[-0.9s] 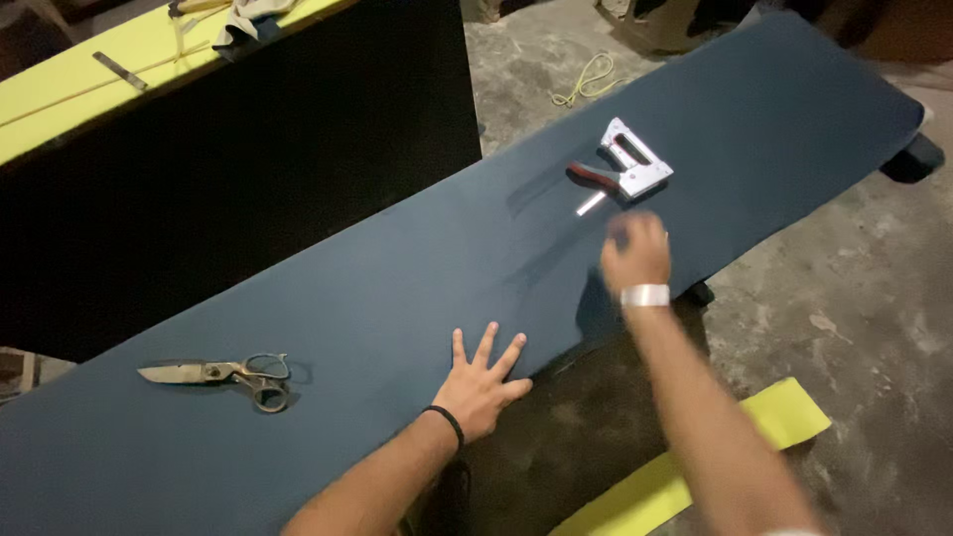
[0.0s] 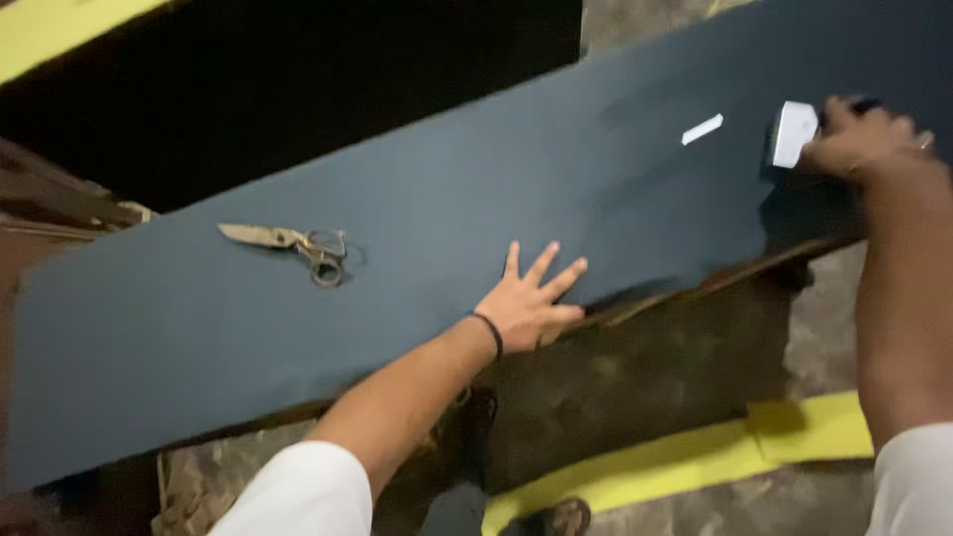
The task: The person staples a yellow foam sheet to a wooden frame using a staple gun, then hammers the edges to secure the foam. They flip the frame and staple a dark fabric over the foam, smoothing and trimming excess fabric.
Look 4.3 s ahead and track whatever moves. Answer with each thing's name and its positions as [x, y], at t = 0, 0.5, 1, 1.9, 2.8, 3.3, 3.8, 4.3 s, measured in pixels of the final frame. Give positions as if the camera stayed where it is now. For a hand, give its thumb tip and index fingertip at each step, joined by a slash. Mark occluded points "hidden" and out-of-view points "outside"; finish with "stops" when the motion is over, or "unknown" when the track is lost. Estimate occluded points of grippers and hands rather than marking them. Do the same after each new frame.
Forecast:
silver staple gun with red handle: [812, 131] [779, 214] [562, 363] [542, 340] [571, 187] stops
dark blue-grey fabric sheet: [521, 201] [521, 201] [521, 201] [521, 201] [521, 201] [462, 247] [455, 222] [427, 230]
left hand: [554, 337]/[577, 314] [537, 325]/[576, 309] [538, 312]/[588, 277] [537, 343]/[585, 281] [314, 399]/[337, 329] [212, 426]/[223, 386] [189, 428]/[188, 407] [160, 425]/[171, 400]
right hand: [801, 150]/[843, 99] [788, 213]/[813, 207] [543, 381]/[558, 360] [522, 363]/[534, 343] [403, 280]/[435, 232] [253, 407]/[234, 389] [230, 416]/[240, 392] [241, 409]/[232, 411]

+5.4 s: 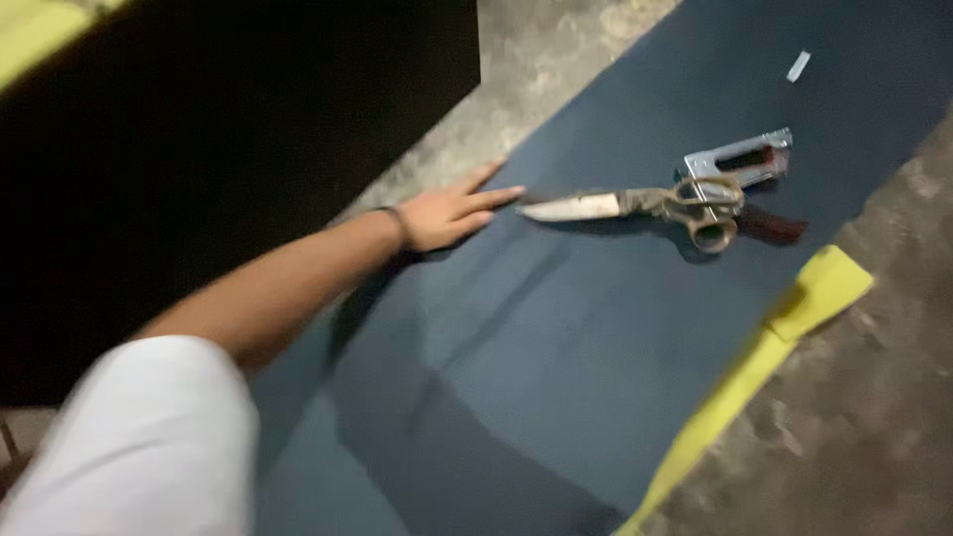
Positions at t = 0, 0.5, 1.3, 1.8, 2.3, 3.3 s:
silver staple gun with red handle: [744, 168] [744, 168] [744, 168] [744, 168] [759, 151] outside
dark blue-grey fabric sheet: [625, 283] [578, 341] [561, 364] [611, 343] stops
left hand: [491, 220]/[519, 194] [438, 484]/[429, 410] outside outside outside/[554, 527] outside
right hand: outside outside [553, 520]/outside [731, 391]/[740, 386] [777, 227]/[779, 161] outside

